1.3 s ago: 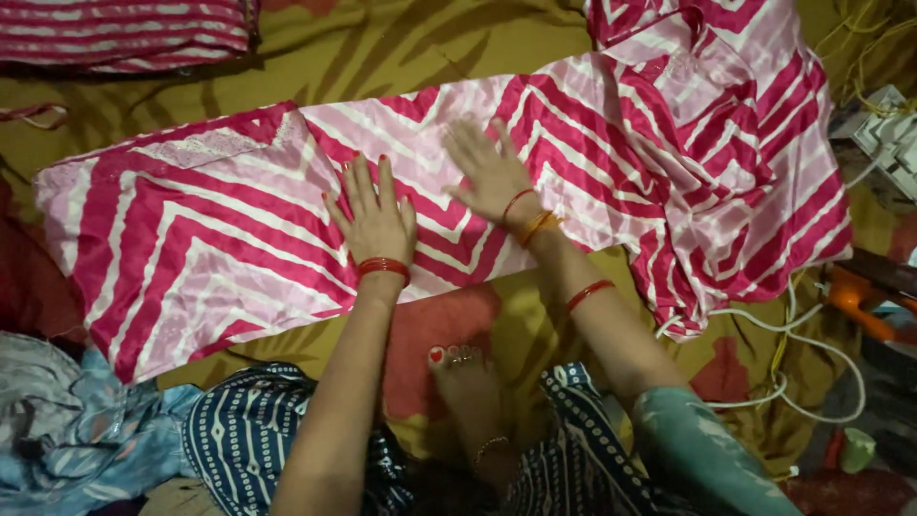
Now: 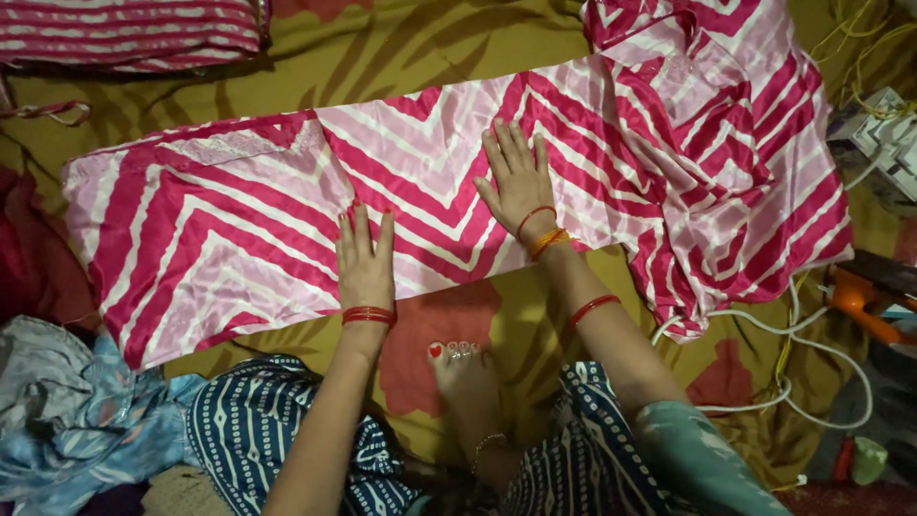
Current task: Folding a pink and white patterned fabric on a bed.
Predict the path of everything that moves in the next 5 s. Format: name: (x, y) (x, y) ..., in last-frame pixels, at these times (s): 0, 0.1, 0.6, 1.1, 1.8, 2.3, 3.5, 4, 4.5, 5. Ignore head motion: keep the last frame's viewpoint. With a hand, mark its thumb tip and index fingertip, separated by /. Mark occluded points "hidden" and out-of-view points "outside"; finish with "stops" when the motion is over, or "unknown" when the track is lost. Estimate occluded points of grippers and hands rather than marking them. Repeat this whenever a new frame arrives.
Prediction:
left hand: (373, 255)/(387, 209) (382, 252)/(391, 206) (448, 235)/(439, 194) (446, 235)/(434, 190) (445, 237)/(433, 191) stops
right hand: (474, 180)/(486, 131) (474, 179)/(488, 130) (546, 157)/(572, 113) (456, 228)/(467, 177) (470, 203)/(487, 153) (533, 163)/(560, 116) (466, 202)/(479, 151) (503, 157)/(523, 108) (441, 192)/(440, 141) (489, 147)/(522, 101)

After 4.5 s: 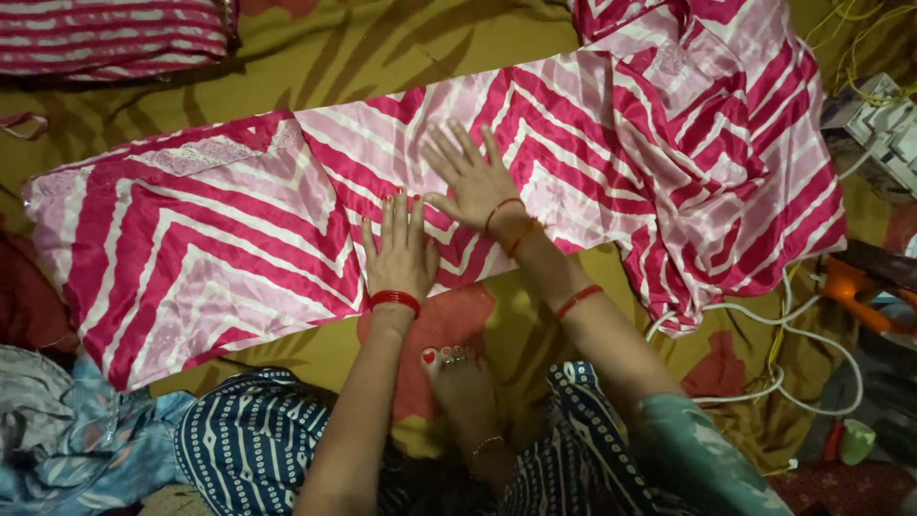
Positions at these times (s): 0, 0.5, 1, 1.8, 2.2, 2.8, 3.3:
left hand: (430, 244)/(414, 196) (429, 243)/(415, 196) (431, 190)/(423, 144) (436, 200)/(427, 154) (400, 212)/(369, 170) (399, 247)/(370, 211) (395, 249)/(365, 211)
right hand: (424, 191)/(421, 138) (471, 144)/(503, 96) (445, 187)/(450, 138) (448, 183)/(448, 137) (460, 183)/(467, 134) (542, 181)/(582, 140) (437, 239)/(455, 185)

